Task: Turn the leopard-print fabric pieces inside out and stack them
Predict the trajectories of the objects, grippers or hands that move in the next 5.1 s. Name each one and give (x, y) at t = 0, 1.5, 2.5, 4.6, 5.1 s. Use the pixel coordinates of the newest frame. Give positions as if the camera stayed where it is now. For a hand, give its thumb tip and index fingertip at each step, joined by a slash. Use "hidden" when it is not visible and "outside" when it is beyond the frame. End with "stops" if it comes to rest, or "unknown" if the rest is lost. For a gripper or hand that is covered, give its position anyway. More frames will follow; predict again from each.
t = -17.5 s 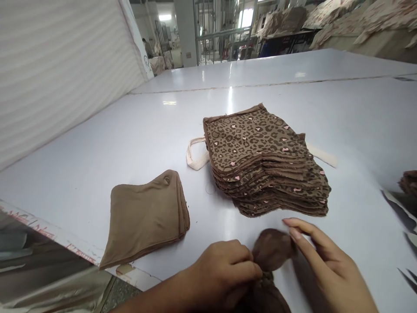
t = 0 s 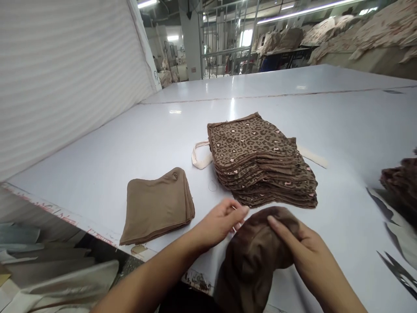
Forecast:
leopard-print fabric piece with plain brown reverse: (255, 256) (260, 251) (257, 250) (256, 234) (254, 247)
left hand: (254, 215)/(250, 221) (264, 236)/(254, 235) (256, 238)/(256, 243) (252, 214)/(257, 218) (244, 220)/(248, 213)
right hand: (266, 220)/(258, 213) (277, 230)/(267, 242) (269, 232)/(261, 223) unknown

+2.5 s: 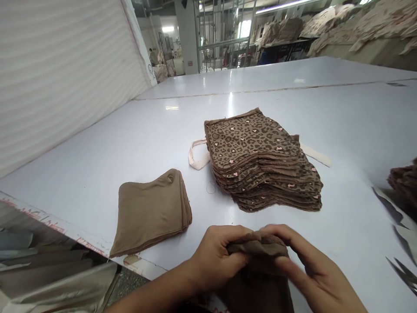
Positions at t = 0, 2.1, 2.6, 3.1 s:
leopard-print fabric piece with plain brown reverse: (259, 270) (259, 254) (257, 267) (261, 263)
left hand: (258, 255)/(259, 260) (254, 230)/(260, 232) (244, 234)/(249, 226) (260, 240)/(259, 247)

